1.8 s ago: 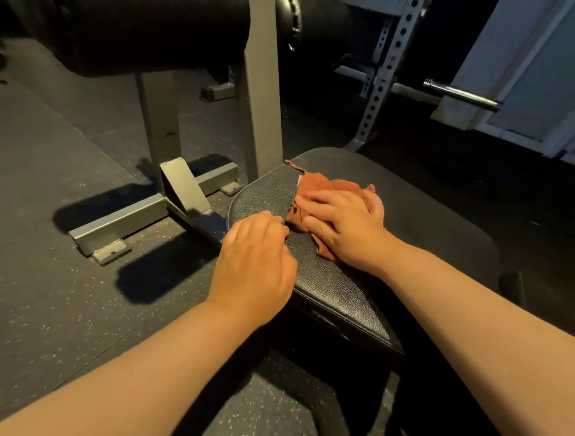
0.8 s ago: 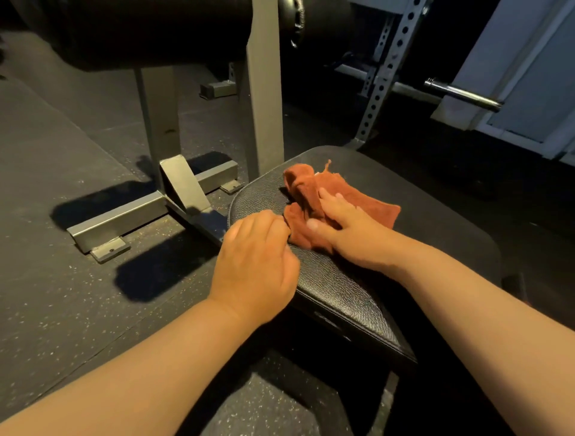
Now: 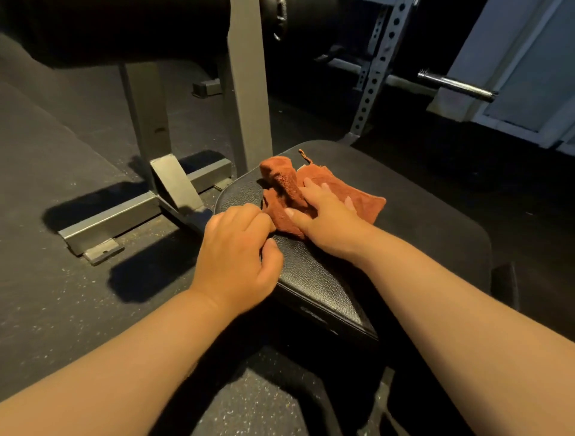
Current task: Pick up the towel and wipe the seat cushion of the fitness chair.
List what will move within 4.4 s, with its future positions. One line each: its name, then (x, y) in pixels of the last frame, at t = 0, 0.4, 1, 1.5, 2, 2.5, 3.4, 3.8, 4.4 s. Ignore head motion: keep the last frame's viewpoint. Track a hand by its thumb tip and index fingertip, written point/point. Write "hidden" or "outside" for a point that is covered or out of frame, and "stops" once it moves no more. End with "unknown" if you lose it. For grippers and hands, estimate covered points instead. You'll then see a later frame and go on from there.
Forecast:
orange-red towel: (316, 193) (321, 195) (320, 202) (322, 212) (308, 200) (314, 206) (300, 194) (296, 205) (291, 202)
left hand: (271, 240)/(266, 240) (273, 244)/(283, 223) (271, 245)/(270, 203) (269, 242)/(282, 216) (251, 225)/(265, 197) (253, 226)/(265, 217) (256, 226)/(265, 205) (257, 226)/(265, 200) (264, 227)/(262, 191)
right hand: (284, 211)/(285, 187) (293, 204)/(293, 202) (302, 199)/(307, 179) (290, 211)/(294, 186) (269, 210)/(264, 205) (286, 211)/(283, 213) (279, 201)/(278, 208) (290, 217)/(292, 227) (292, 222)/(296, 219)

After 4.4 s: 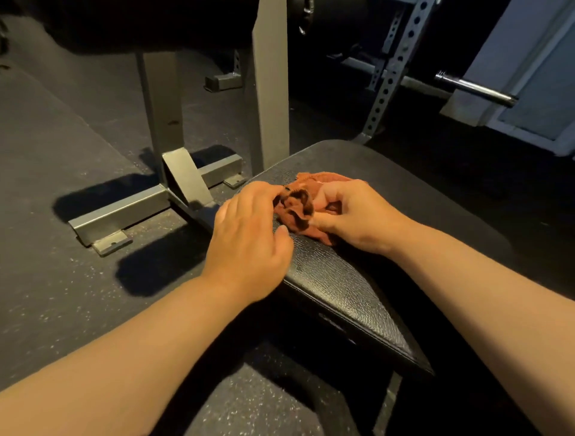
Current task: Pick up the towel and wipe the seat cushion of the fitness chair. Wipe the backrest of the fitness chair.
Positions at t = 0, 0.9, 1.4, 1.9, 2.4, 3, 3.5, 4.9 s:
orange-red towel: (312, 203) (351, 201) (457, 337) (451, 351) (480, 384) (313, 249) (98, 232) hidden
left hand: (283, 228)/(282, 191) (277, 227)/(279, 193) (313, 246)/(321, 225) (417, 282)/(418, 261) (474, 317)/(460, 293) (269, 213)/(285, 202) (96, 209)/(127, 205) unknown
right hand: (311, 224)/(317, 221) (337, 206)/(331, 209) (449, 351)/(419, 307) (444, 387)/(426, 346) (478, 416)/(469, 373) (254, 265)/(248, 214) (116, 186)/(71, 184) unknown

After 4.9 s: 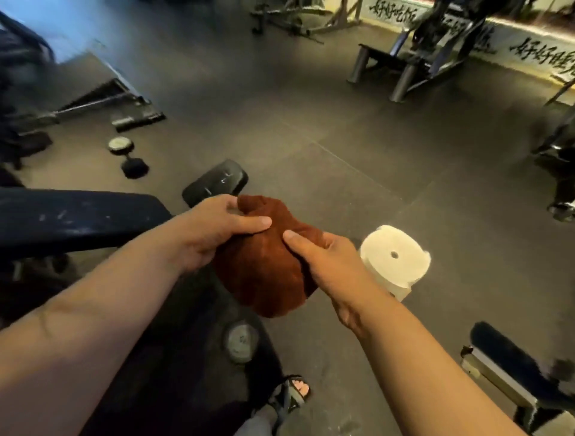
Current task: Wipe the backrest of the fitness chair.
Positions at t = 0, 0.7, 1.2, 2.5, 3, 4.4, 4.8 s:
orange-red towel: (267, 256) (60, 212) (55, 165) outside outside outside outside
left hand: (273, 229)/(274, 220) (16, 187)/(18, 188) (5, 156)/outside outside outside outside outside
right hand: (284, 236)/(282, 241) (94, 184)/(71, 173) (86, 142)/(68, 126) outside outside outside outside

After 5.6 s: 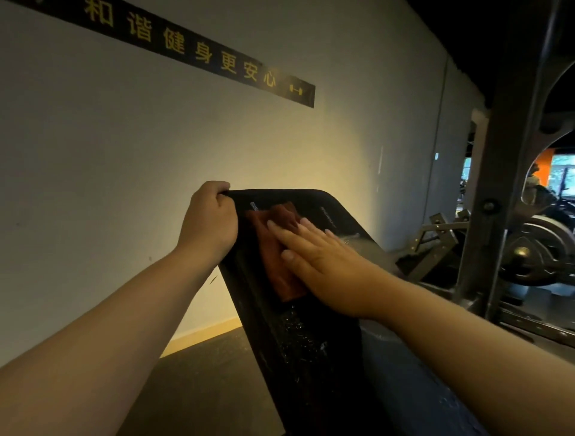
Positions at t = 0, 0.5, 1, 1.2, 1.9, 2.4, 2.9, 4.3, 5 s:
orange-red towel: (283, 245) (282, 207) (268, 205) (277, 240) (273, 205) (269, 225) (279, 213) (267, 226) (308, 263)
left hand: (220, 193)/(226, 179) (215, 191)/(227, 180) (215, 187)/(228, 178) (221, 192)/(230, 182) (218, 189)/(235, 182) (227, 188)/(239, 184) (242, 189)/(256, 195) (233, 188)/(249, 188) (235, 193)/(243, 192)
right hand: (287, 252)/(274, 219) (275, 213)/(273, 189) (241, 207)/(245, 184) (270, 252)/(262, 216) (260, 208)/(256, 186) (264, 237)/(252, 204) (267, 206)/(268, 189) (262, 232)/(247, 206) (295, 266)/(292, 232)

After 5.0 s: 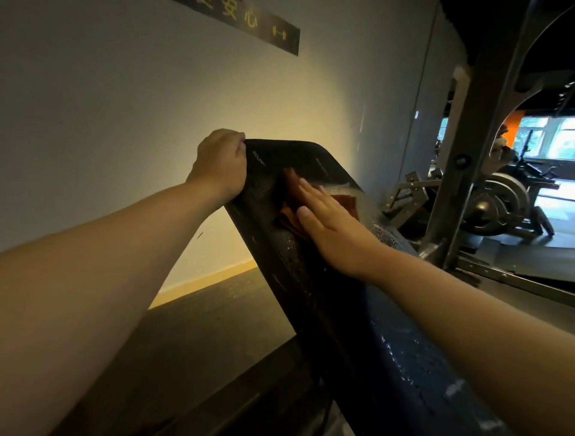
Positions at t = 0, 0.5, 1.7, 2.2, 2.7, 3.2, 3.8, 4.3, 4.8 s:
orange-red towel: (310, 207) (316, 243) (412, 251) (392, 281) (366, 364) (440, 350) (489, 346) (477, 423) outside
left hand: (237, 143)/(243, 143) (245, 155)/(237, 140) (326, 214)/(340, 206) (351, 233)/(359, 211) (346, 237)/(351, 215) (366, 262)/(355, 225) (366, 261)/(356, 223) (411, 327)/(398, 267) (431, 356)/(422, 294)
right hand: (300, 209)/(294, 180) (317, 259)/(301, 220) (395, 251)/(393, 225) (379, 283)/(375, 246) (359, 384)/(343, 317) (442, 366)/(431, 311) (465, 341)/(463, 306) outside/(450, 373) outside/(476, 435)

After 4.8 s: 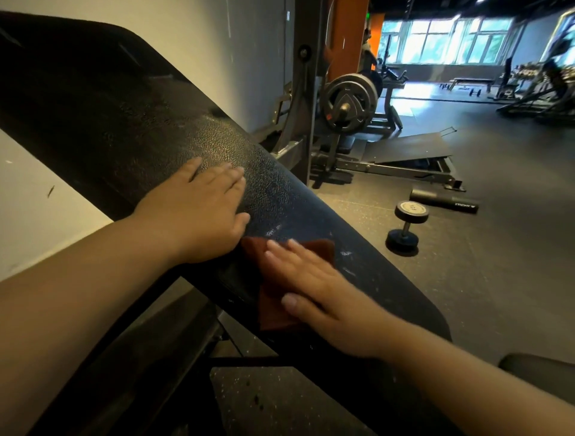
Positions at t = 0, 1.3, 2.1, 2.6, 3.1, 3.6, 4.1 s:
orange-red towel: (287, 277) (329, 300) (315, 291) (307, 314) (367, 345) (426, 369) (434, 366)
left hand: (248, 210)/(244, 167) (288, 244)/(280, 202) (270, 250)/(289, 227) (251, 245)/(258, 227) (302, 286)/(287, 254) (348, 307)/(343, 271) (353, 317)/(348, 273)
right hand: (287, 297)/(273, 249) (323, 321)/(319, 275) (286, 304)/(284, 263) (298, 328)/(298, 281) (366, 355)/(364, 314) (420, 374)/(421, 337) (420, 372)/(419, 336)

